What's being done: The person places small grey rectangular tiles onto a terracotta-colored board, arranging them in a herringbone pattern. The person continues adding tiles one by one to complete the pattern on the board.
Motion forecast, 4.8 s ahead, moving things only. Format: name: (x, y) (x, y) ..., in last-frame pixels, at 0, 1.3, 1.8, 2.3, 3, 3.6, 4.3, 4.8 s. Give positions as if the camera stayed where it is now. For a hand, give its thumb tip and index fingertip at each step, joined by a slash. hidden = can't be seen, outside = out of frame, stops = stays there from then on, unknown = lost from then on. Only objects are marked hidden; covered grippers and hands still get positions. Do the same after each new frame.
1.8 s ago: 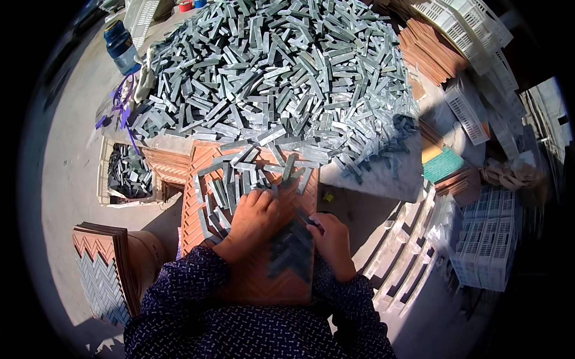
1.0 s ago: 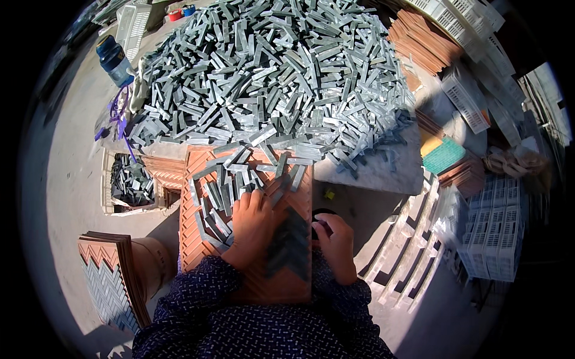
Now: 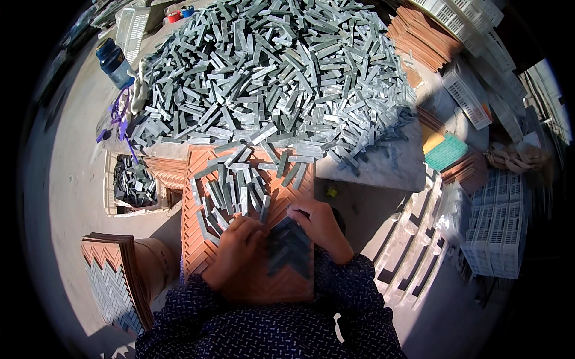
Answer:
grey rectangular tile: (265, 208) (269, 212) (277, 217) (281, 209) stops
grey rectangular tile: (300, 176) (300, 176) (300, 176) (300, 176) (299, 176) (304, 198) (299, 206) hidden
left hand: (261, 234)/(262, 227) (261, 228)/(259, 222) (266, 230)/(264, 216) (251, 219)/(249, 208) (267, 230)/(273, 219) (269, 253)/(278, 238) stops
right hand: (291, 214)/(291, 209) (269, 205)/(275, 192) (288, 219)/(288, 207) (291, 206)/(288, 199) (306, 180)/(313, 177) (313, 204)/(311, 197) (308, 212)/(309, 206) (286, 181)/(297, 169)

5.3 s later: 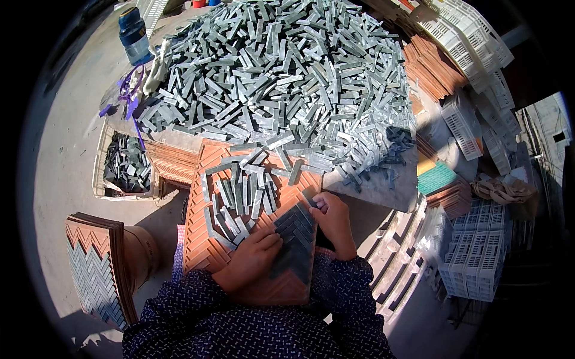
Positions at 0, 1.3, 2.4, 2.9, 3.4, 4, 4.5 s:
grey rectangular tile: (310, 199) (305, 201) (269, 238) (173, 188) hidden hidden hidden
grey-green rectangular tile: (295, 172) (295, 172) (295, 172) (295, 172) (296, 168) (312, 211) (304, 201)
left hand: (271, 255)/(281, 240) (277, 266)/(283, 258) (263, 236)/(271, 219) (167, 186)/(175, 180) (163, 203)/(168, 198) (175, 201)/(180, 196) (196, 215)/(202, 213)
right hand: (310, 209)/(316, 201) (304, 207)/(311, 203) (273, 248)/(277, 241) (285, 245)/(286, 234) (290, 178)/(300, 172) (311, 217)/(316, 211) (307, 200)/(310, 196)

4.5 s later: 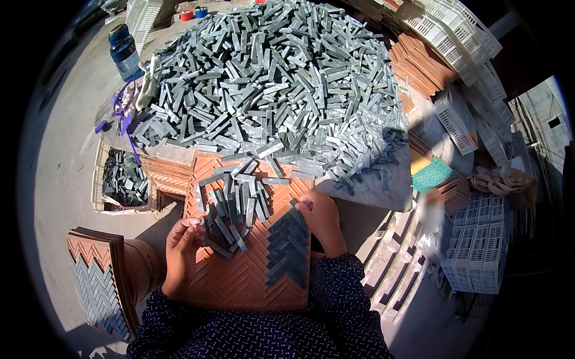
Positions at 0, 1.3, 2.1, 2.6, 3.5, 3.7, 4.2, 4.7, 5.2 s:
grey rectangular tile: (276, 181) (283, 215) (283, 211) hidden hidden hidden hidden hidden hidden
grey rectangular tile: (303, 175) (303, 175) (302, 175) (298, 196) (298, 200) (298, 200) (298, 200) hidden hidden
grey rectangular tile: (275, 167) (275, 167) (275, 167) (275, 167) (297, 182) (301, 194) (300, 191) (296, 190) (281, 208)
left hand: (192, 225)/(198, 223) (259, 254)/(261, 246) (270, 251)/(276, 237) (245, 258)/(248, 249) (242, 261)/(243, 253) (246, 263)/(247, 255) stops
right hand: (302, 206)/(304, 201) (288, 202)/(289, 200) (303, 176)/(305, 171) (302, 195)/(302, 193) (303, 192)/(306, 184) (310, 204)/(312, 198) (307, 201)/(310, 195) (310, 191)/(309, 187) (284, 200)/(283, 197)

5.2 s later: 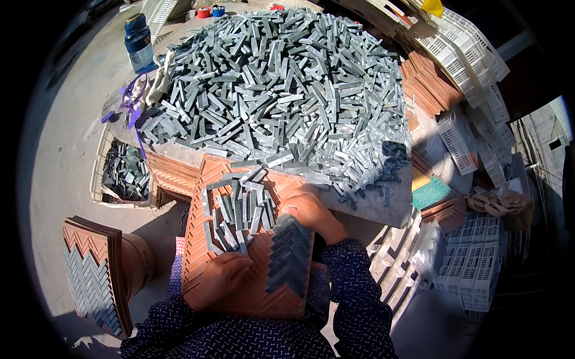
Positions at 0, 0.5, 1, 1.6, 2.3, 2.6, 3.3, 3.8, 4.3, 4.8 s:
grey rectangular tile: (270, 198) (272, 198) (272, 198) (285, 212) (286, 210) hidden hidden hidden hidden hidden
grey rectangular tile: hidden hidden hidden hidden (268, 211) (268, 209) (291, 257) (267, 263) (265, 261) hidden
grey rectangular tile: hidden hidden hidden hidden hidden hidden hidden (253, 247) (255, 245) (261, 260)
left hand: (247, 270)/(249, 262) (256, 267)/(263, 258) (254, 230)/(261, 217) (253, 232)/(256, 219) (252, 231)/(256, 220) (253, 231)/(256, 218) (238, 215)/(243, 201) (240, 266)/(244, 257) (243, 256)/(244, 246) (236, 268)/(236, 257)
right hand: (287, 210)/(286, 207) (271, 200)/(275, 193) (274, 202)/(274, 196) (295, 209)/(295, 204) (291, 205)/(293, 200) (271, 214)/(276, 202) (289, 258)/(291, 250) (262, 266)/(266, 253) (260, 263)/(263, 250) (266, 271)/(267, 262)

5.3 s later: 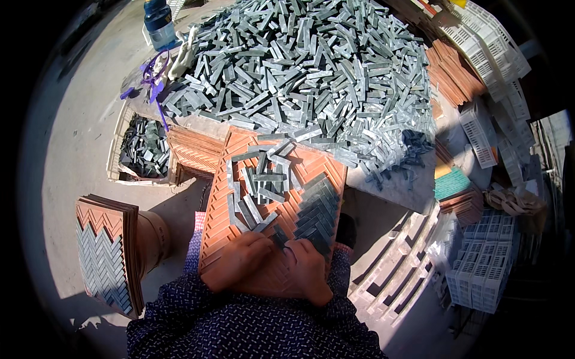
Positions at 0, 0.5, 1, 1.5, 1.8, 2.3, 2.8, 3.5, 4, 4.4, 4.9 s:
grey rectangular tile: (265, 223) (266, 221) (275, 250) (278, 249) (280, 250) hidden hidden hidden hidden hidden hidden
grey rectangular tile: hidden hidden (245, 210) (245, 210) (245, 210) (245, 210) (245, 210) (245, 210) (249, 213) (260, 241) (276, 253)
left hand: (264, 253)/(269, 244) (258, 237)/(258, 224) (261, 247)/(265, 237) (266, 250)/(269, 243) (269, 258)/(272, 235) (282, 271)/(286, 232) (276, 273)/(273, 234) (281, 264)/(275, 225) (214, 221)/(217, 213) (250, 237)/(253, 222) (259, 235)/(260, 223)
right hand: (287, 250)/(288, 246) (278, 217)/(277, 214) (283, 261)/(286, 255) (285, 263)/(286, 260) (290, 248)/(290, 241) (304, 243)/(304, 238) (309, 242)/(311, 238) (310, 240)/(311, 235) (253, 237)/(255, 226) (269, 250)/(267, 243) (281, 264)/(283, 251)

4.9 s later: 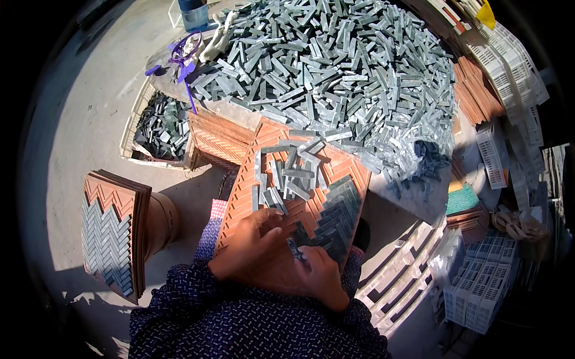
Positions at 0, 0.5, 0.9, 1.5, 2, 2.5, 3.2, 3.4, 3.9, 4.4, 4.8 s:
grey rectangular tile: (279, 201) (279, 201) (280, 206) (271, 218) (277, 251) stops
light grey rectangular tile: (297, 190) (297, 190) (297, 190) (297, 190) (297, 190) (297, 190) (300, 191) (297, 196) (280, 244) stops
grey rectangular tile: hidden hidden hidden hidden (263, 206) (263, 206) (262, 206) (261, 202) (254, 203) (259, 225) (263, 228)
left hand: (278, 230)/(280, 218) (261, 225)/(263, 217) (267, 214)/(275, 199) (263, 217)/(279, 207) (270, 267)/(275, 252) (265, 262)/(265, 250) (272, 219)/(258, 203) (273, 214)/(262, 197) (249, 214)/(248, 201) (251, 235)/(257, 228) (253, 235)/(258, 226)
right hand: (297, 261)/(300, 249) (297, 270)/(300, 258) (298, 265)/(303, 253) (314, 248)/(319, 239) (314, 251)/(319, 243) (316, 252)/(322, 245) (301, 207)/(308, 195) (299, 208)/(303, 196) (292, 244)/(288, 238) (287, 242)/(282, 237) (294, 233)/(293, 228)

